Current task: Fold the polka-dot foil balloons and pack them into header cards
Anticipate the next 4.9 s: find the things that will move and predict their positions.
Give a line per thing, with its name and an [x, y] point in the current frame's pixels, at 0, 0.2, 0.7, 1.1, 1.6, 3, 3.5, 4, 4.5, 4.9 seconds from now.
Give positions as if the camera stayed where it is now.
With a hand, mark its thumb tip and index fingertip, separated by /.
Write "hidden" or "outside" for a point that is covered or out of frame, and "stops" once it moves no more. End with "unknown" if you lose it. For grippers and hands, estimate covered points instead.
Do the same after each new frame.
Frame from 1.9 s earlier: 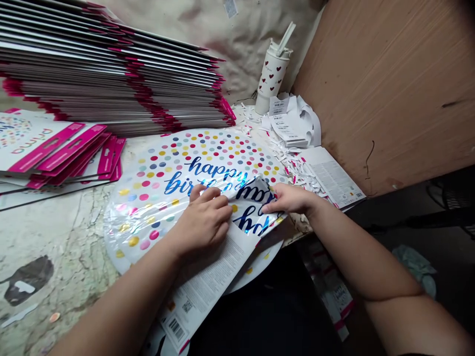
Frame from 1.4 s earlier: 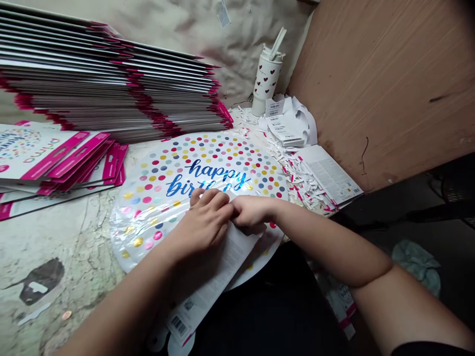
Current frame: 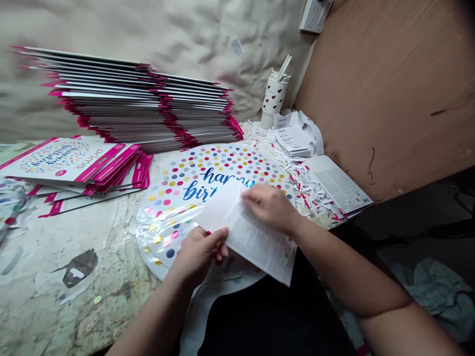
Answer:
pink and white header card: [249, 232] [243, 234] [245, 239] [247, 240] [248, 235] [219, 214] [217, 207] [205, 213] [208, 214] [206, 206]
left hand: [229, 226]/[226, 246] [234, 235]/[231, 259] [234, 239]/[231, 262] [229, 236]/[231, 258] [230, 234]/[235, 256] [212, 262]/[223, 250] [211, 231]/[198, 217] [202, 241]/[208, 243] [193, 237]/[201, 242] [189, 241]/[186, 230]
right hand: [245, 199]/[243, 202] [233, 227]/[233, 229] [234, 228]/[233, 232] [234, 227]/[231, 231] [245, 227]/[241, 229] [245, 248]/[237, 245] [236, 245]/[220, 226] [221, 243]/[213, 235] [210, 247]/[201, 232] [267, 224]/[271, 218]

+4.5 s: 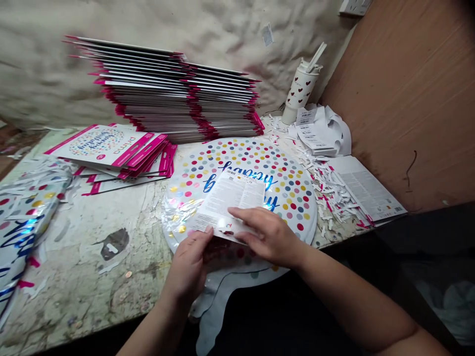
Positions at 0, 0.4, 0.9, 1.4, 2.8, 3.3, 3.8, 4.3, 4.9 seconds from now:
pink and white header card: [230, 206] [229, 198] [149, 199] [104, 143] stops
polka-dot foil balloon: [239, 193] [239, 193] [239, 193] [239, 193] [244, 197] [240, 193] [240, 197] [239, 172] [240, 177]
left hand: [217, 226]/[224, 233] [215, 230]/[211, 219] [92, 211]/[91, 179] [194, 209]/[197, 191] [227, 239]/[231, 239] [214, 248]/[227, 236] [178, 248]/[200, 231] [208, 203]/[201, 184] [223, 216]/[220, 197]
right hand: [235, 238]/[226, 223] [292, 222]/[296, 217] [253, 202]/[251, 172] [259, 207]/[254, 200] [258, 235]/[261, 238] [297, 233]/[282, 208] [315, 199]/[304, 195] [297, 166]/[299, 172] [239, 210]/[238, 187]

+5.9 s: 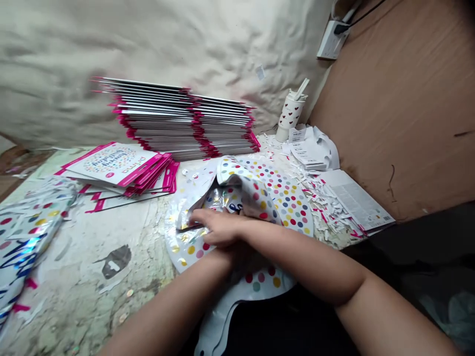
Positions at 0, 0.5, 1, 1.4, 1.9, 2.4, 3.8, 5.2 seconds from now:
polka-dot foil balloon: [234, 198] [230, 195] [237, 192] [232, 194] [241, 198] [265, 224] [231, 218] [246, 234]
right hand: [207, 240]/[190, 226] [215, 233]/[200, 226] unknown

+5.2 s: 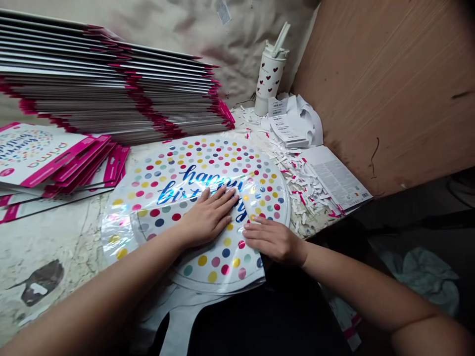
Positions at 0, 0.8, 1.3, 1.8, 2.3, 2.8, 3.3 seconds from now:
polka-dot foil balloon: [212, 232] [195, 233] [198, 231] [201, 233] [244, 264] [235, 214] [230, 220]
left hand: [231, 218]/[239, 198] [148, 262]/[149, 228] [213, 283]/[215, 244] [197, 255]/[209, 236] [223, 264]/[241, 251] [223, 223]/[216, 232] [208, 237]/[206, 236]
right hand: [257, 246]/[248, 246] [234, 199]/[241, 210] [223, 221]/[227, 193] [240, 256]/[225, 253] [259, 257]/[242, 256] [247, 205]/[249, 198] [220, 233]/[219, 205]

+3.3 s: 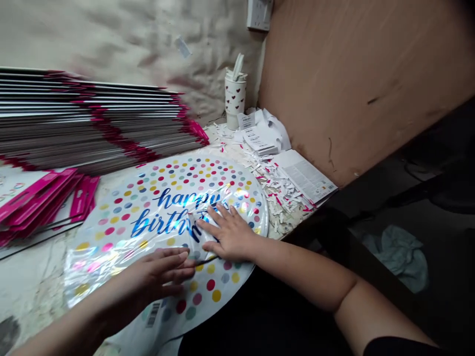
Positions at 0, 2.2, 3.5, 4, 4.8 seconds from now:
polka-dot foil balloon: [212, 232] [235, 198] hidden hidden hidden
pink and white header card: [305, 176] hidden [196, 287] [196, 217] [225, 254]
right hand: [202, 247]/[199, 220] [240, 199]/[242, 197] [216, 236]/[216, 237] [192, 232]/[189, 212] [183, 238]/[185, 240]

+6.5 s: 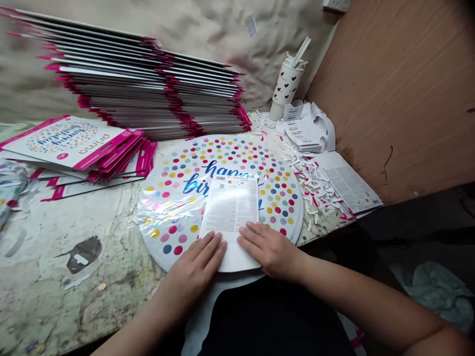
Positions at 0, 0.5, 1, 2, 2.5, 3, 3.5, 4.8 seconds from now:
pink and white header card: [231, 218] [229, 203] [231, 203] [216, 207] [230, 212] [62, 141] [74, 139] [74, 139]
left hand: [211, 262]/[229, 245] [228, 248]/[229, 239] [209, 243]/[203, 253] [203, 230]/[208, 230] [177, 249]/[181, 213] [59, 158]/[79, 150] [219, 273]/[235, 266] [187, 248]/[205, 248]
right hand: [250, 255]/[235, 240] [246, 239]/[247, 237] [246, 231]/[232, 219] [234, 236]/[234, 241] [256, 216]/[245, 209] [239, 202]/[233, 190] [249, 210]/[245, 208] [295, 222]/[282, 204]

